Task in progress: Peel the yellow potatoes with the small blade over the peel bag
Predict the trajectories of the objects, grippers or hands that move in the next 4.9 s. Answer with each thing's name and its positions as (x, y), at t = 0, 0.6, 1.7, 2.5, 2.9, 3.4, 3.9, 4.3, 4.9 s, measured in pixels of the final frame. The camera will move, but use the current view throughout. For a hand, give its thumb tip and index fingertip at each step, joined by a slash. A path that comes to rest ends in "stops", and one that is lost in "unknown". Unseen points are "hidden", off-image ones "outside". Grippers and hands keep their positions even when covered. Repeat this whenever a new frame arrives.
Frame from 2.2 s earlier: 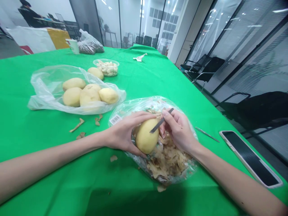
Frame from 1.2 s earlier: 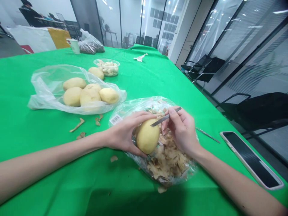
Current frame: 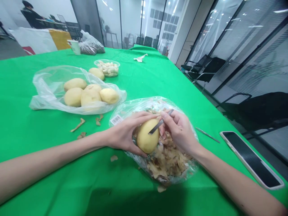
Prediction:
small dark metal blade: (161, 121) (164, 118) (165, 126) (161, 123) (160, 126) stops

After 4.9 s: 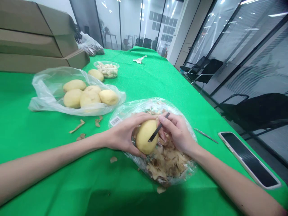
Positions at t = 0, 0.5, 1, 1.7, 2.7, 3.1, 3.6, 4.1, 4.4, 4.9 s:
small dark metal blade: (159, 127) (163, 121) (164, 118) (162, 123) (164, 117) (162, 118) (161, 119) (158, 125) (163, 118) (161, 119)
right hand: (158, 117)/(160, 127) (164, 111)/(163, 120) (166, 111)/(163, 118) (165, 114)/(161, 123) (167, 109)/(164, 115) (164, 110)/(162, 118) (162, 111)/(160, 120) (157, 117)/(158, 124) (164, 110)/(162, 118) (161, 111)/(160, 119)

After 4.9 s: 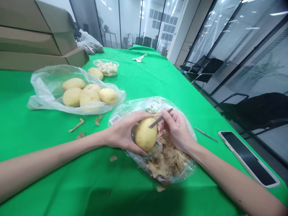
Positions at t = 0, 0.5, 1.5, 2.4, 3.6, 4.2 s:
small dark metal blade: (161, 118) (159, 120) (162, 119) (159, 122) (157, 125) (158, 126)
right hand: (161, 110)/(160, 118) (158, 111)/(158, 121) (160, 110)/(162, 123) (156, 112)/(161, 129) (155, 116)/(161, 132) (156, 117)/(159, 130)

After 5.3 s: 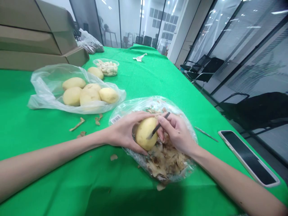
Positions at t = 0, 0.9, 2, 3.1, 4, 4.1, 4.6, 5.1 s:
yellow potato: (147, 134) (147, 133) (147, 132) (147, 132) (147, 132) (147, 132) (145, 131) (145, 126)
small dark metal blade: (159, 125) (160, 125) (160, 123) (162, 123) (159, 127) (160, 127) (157, 126) (173, 124)
left hand: (147, 158)/(160, 118) (148, 157)/(159, 118) (146, 153)/(157, 117) (144, 152)/(156, 117) (144, 151)/(155, 117) (144, 152)/(155, 117) (142, 149)/(153, 116) (145, 140)/(152, 113)
right hand: (157, 116)/(160, 133) (158, 116)/(160, 129) (159, 114)/(160, 130) (161, 114)/(161, 124) (159, 118)/(160, 128) (159, 119)/(159, 129) (156, 117)/(158, 131) (172, 117)/(169, 130)

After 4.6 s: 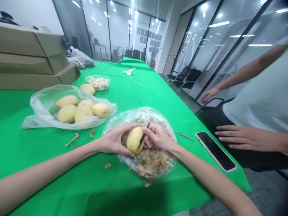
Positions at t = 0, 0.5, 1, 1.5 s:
yellow potato: (135, 140) (136, 136) (136, 133) (138, 134)
small dark metal blade: (144, 135) (157, 132) (173, 135) (164, 131)
left hand: (133, 157)/(141, 126) (136, 149)/(141, 124) (138, 146)/(138, 117) (132, 144)/(139, 132)
right hand: (142, 128)/(145, 139) (156, 126)/(155, 137) (172, 139)/(166, 134) (169, 141)/(163, 133)

